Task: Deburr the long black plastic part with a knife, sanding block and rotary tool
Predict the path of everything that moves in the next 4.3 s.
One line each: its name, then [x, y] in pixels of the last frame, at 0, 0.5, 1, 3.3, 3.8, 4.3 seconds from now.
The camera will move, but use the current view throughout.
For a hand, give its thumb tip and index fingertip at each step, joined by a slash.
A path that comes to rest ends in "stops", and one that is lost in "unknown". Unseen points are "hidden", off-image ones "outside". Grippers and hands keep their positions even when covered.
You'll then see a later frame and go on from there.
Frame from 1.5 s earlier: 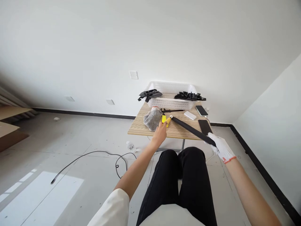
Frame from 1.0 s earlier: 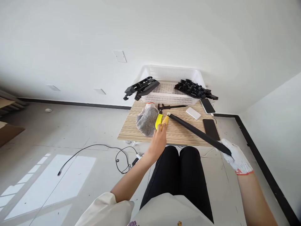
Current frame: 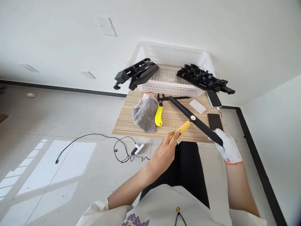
long black plastic part: [196, 121] [192, 119] [191, 120] hidden hidden [208, 132]
yellow rotary tool: [181, 130] [196, 143] [191, 137] [161, 133] [162, 132] [167, 125]
left hand: [174, 144]/[181, 131] [185, 156]/[194, 143] [181, 150]/[189, 137] [158, 143]/[160, 132] [159, 141]/[161, 131] [163, 135]/[165, 125]

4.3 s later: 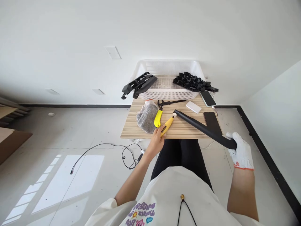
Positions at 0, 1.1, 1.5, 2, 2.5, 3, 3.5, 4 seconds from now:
yellow rotary tool: [166, 126] [170, 124] [177, 129] [188, 138] [203, 150] [193, 138] [177, 125] [165, 120]
left hand: [164, 135]/[165, 126] [167, 132]/[169, 124] [173, 138]/[176, 129] [182, 148]/[186, 138] [195, 162]/[198, 149] [186, 149]/[189, 138] [171, 135]/[172, 125] [162, 130]/[162, 121]
right hand: [232, 135]/[227, 136] [228, 136]/[223, 137] [226, 136]/[222, 136] [226, 136]/[221, 136] [224, 138]/[221, 143] [226, 138]/[218, 139] [230, 140]/[225, 143] [230, 139]/[226, 143]

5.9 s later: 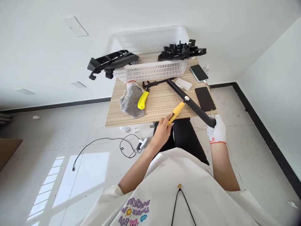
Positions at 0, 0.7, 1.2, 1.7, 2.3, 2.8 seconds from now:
long black plastic part: [191, 103] [190, 103] [192, 108] [192, 108] [192, 109] [191, 106]
yellow rotary tool: [176, 112] [187, 121] [168, 105] [159, 103] [114, 98] [119, 98]
left hand: [172, 124]/[174, 115] [179, 133]/[182, 122] [164, 117]/[165, 107] [155, 115]/[155, 104] [115, 108]/[112, 100] [137, 101]/[132, 95]

